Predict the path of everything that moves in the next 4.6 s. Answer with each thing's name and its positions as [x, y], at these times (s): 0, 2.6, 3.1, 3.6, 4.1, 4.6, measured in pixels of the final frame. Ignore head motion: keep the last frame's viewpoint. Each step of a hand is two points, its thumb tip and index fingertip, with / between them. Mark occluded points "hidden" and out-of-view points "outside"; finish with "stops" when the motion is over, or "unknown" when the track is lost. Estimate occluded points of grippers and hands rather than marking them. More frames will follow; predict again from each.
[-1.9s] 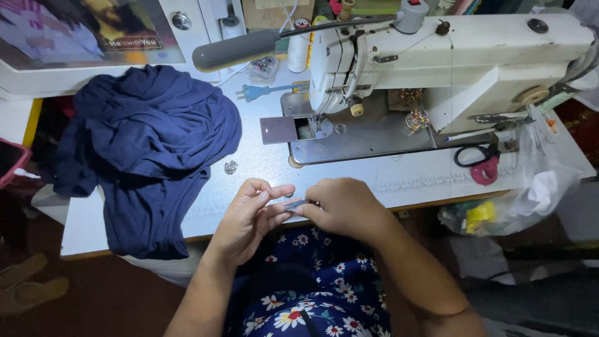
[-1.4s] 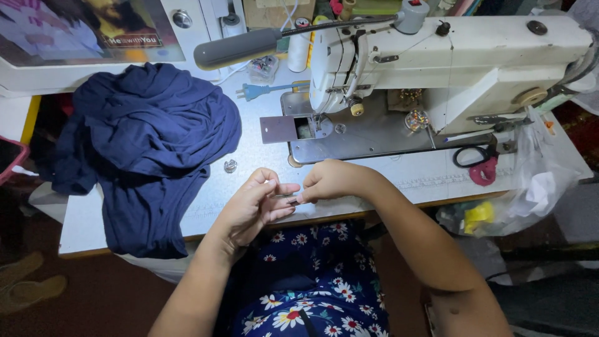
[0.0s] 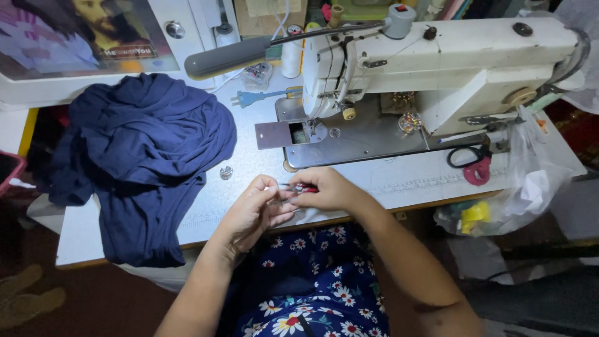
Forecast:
red thread snips: [300, 188] [575, 166] [471, 166] [352, 166] [377, 143] [397, 156]
small metal bobbin: hidden [280, 204] [280, 204] [280, 204] [284, 200] [270, 168]
right hand: [290, 201]/[287, 192] [563, 164]/[563, 159] [575, 167]/[579, 148] [351, 170]/[352, 161] [376, 150]/[379, 140] [285, 183]/[276, 165]

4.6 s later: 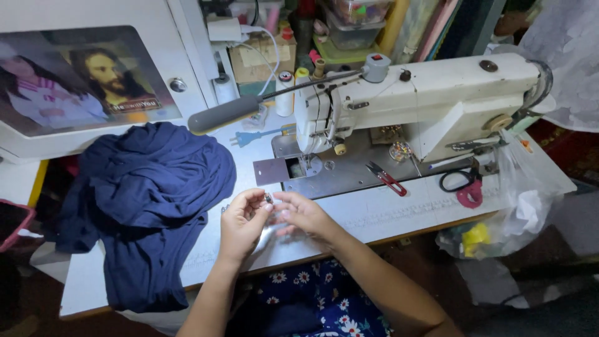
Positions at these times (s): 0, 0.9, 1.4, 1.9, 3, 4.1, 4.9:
small metal bobbin: [269, 198] [289, 252] [308, 278] [328, 306] [346, 320] hidden [341, 319]
left hand: [269, 207]/[264, 192] [289, 260]/[289, 251] [327, 320]/[329, 310] [332, 320]/[334, 308] [355, 330]/[356, 322] outside [345, 332]/[345, 324]
right hand: [283, 211]/[274, 195] [312, 275]/[315, 281] [336, 292]/[335, 293] outside [360, 321]/[365, 326] outside outside

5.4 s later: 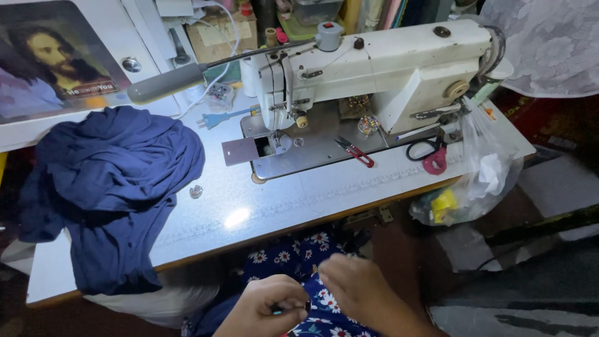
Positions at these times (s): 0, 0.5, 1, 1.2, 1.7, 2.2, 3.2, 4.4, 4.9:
small metal bobbin: [307, 306] [303, 278] [311, 300] [306, 273] [311, 306] [303, 277] [309, 296] [302, 277] [312, 254]
left hand: [303, 306]/[308, 300] [303, 287]/[305, 281] [312, 303]/[311, 297] [305, 281]/[307, 274] [311, 307]/[312, 302] [304, 286]/[305, 282] [309, 296]/[311, 291] [297, 278]/[300, 272] [308, 251]/[307, 244]
right hand: [322, 283]/[325, 294] [313, 336]/[325, 333] [324, 275]/[329, 285] [324, 312]/[326, 320] [323, 284]/[329, 292] [320, 302]/[329, 310] [323, 276]/[331, 286] [392, 288]/[392, 270] [367, 271]/[360, 257]

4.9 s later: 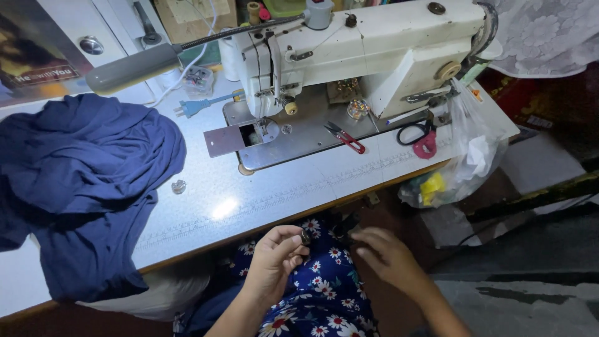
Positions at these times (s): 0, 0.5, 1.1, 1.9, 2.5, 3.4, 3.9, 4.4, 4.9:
small metal bobbin: [305, 240] [300, 251] [318, 248] [312, 229] [317, 265] [321, 258] [319, 275] [316, 249] [327, 285]
left hand: [302, 237]/[300, 231] [302, 250]/[295, 234] [314, 259]/[314, 258] [315, 254]/[320, 224] [303, 243]/[302, 251] [309, 266]/[308, 275] [306, 262]/[306, 270] [317, 275]/[314, 284] [306, 264]/[306, 270]
right hand: [360, 253]/[352, 240] [305, 263]/[298, 254] [321, 253]/[318, 243] [316, 234]/[315, 225] [315, 264]/[314, 260] [321, 266]/[316, 258] [318, 272]/[316, 270] [318, 256]/[317, 254] [325, 285]/[323, 280]

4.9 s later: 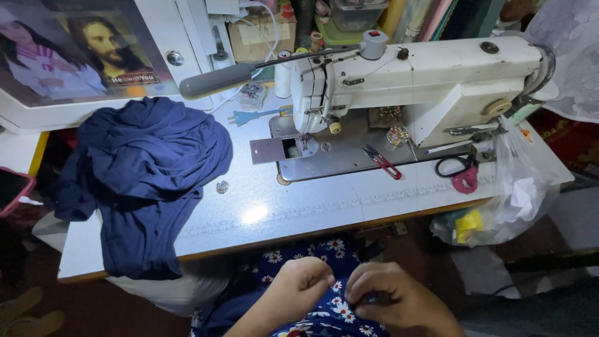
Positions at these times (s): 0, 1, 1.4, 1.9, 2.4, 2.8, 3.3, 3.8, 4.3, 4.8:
small metal bobbin: [352, 305] [344, 279] [353, 298] [342, 302] [343, 264] [344, 274] [358, 306] [349, 281] [342, 200] [335, 173]
left hand: [331, 282]/[331, 288] [330, 289]/[332, 294] [327, 290]/[332, 294] [335, 291]/[333, 296] [337, 303]/[334, 309] [335, 300]/[336, 307] [335, 288]/[338, 293] [333, 255]/[333, 259] [323, 205]/[327, 208] [320, 192]/[318, 197]
right hand: [350, 305]/[348, 300] [346, 284]/[346, 281] [349, 297]/[346, 291] [342, 301]/[342, 300] [345, 273]/[345, 271] [347, 280]/[348, 278] [353, 304]/[352, 297] [350, 274]/[355, 278] [345, 202]/[345, 203] [337, 179]/[337, 175]

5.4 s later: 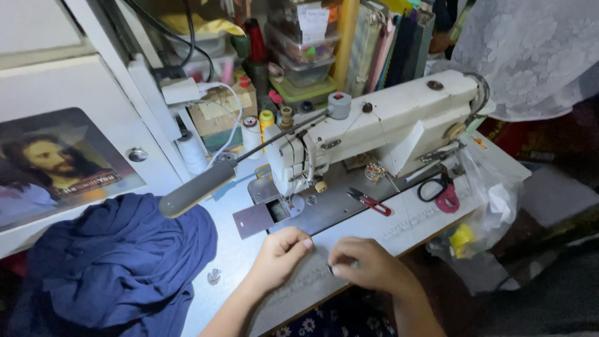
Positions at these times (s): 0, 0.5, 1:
small metal bobbin: [330, 269] [328, 269] [330, 243]
left hand: [312, 243]/[310, 251] [316, 250]/[313, 258] [326, 265]/[324, 269]
right hand: [338, 264]/[335, 263] [333, 266]/[331, 266] [336, 251]/[332, 248]

